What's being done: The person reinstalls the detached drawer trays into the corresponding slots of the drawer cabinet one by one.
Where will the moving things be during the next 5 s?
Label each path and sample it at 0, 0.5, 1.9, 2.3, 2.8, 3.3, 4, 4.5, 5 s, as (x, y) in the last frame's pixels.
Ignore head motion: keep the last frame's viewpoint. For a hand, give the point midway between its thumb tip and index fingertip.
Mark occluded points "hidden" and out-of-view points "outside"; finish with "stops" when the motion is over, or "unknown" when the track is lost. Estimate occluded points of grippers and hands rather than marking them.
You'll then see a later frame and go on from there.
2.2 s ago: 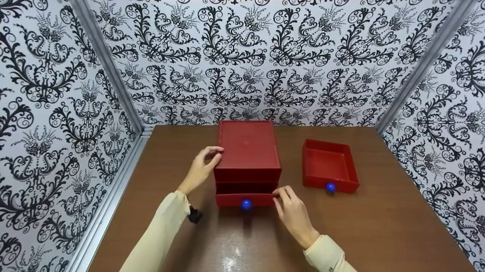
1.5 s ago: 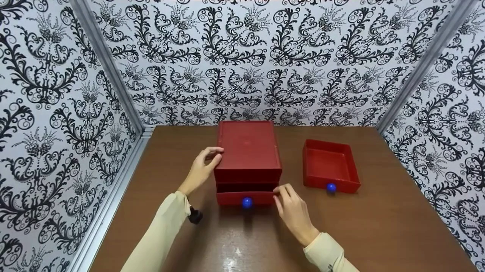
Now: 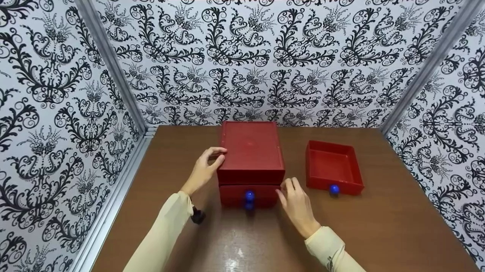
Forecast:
right hand: (280, 190) (281, 189) (353, 181) (361, 185) (362, 188) (362, 189) (363, 188) (363, 189) (367, 197)

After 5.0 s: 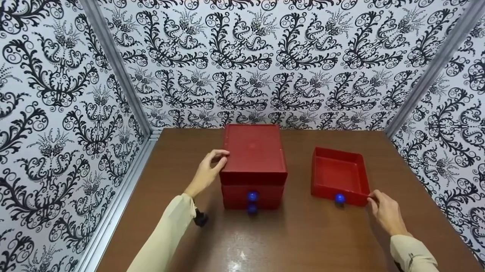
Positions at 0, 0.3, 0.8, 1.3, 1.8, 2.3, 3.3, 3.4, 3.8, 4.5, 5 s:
red drawer tray with blue knob: (339, 177) (340, 180) (341, 183) (343, 185) (342, 188) (342, 192) (333, 210) (331, 213) (324, 218) (310, 229) (297, 228)
right hand: (371, 200) (373, 206) (378, 215) (382, 220) (382, 225) (384, 231) (382, 254) (381, 259) unknown

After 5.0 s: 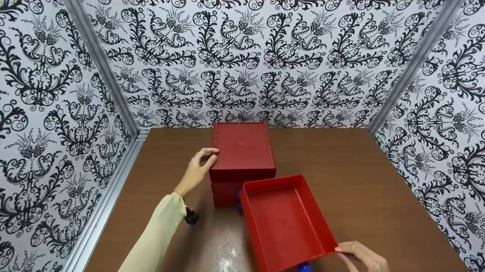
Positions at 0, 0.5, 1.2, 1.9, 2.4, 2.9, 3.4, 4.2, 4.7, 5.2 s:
red drawer tray with blue knob: (286, 222) (273, 221) (262, 219) (259, 219) (256, 218) (252, 214) (249, 211) (245, 205) (243, 201) (242, 198)
right hand: (337, 255) (325, 249) (315, 245) (311, 246) (307, 247) (299, 244) (294, 242) (286, 232) (282, 226) (278, 218)

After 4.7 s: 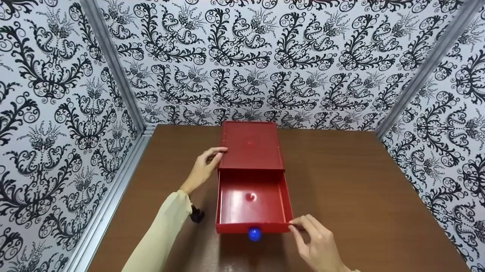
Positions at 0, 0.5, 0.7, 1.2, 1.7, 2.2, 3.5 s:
red drawer tray with blue knob: (252, 201) (250, 198) (250, 196) (250, 193) (251, 192) (251, 188) (251, 177)
right hand: (291, 227) (286, 220) (285, 217) (285, 211) (285, 205) (284, 196) (285, 175)

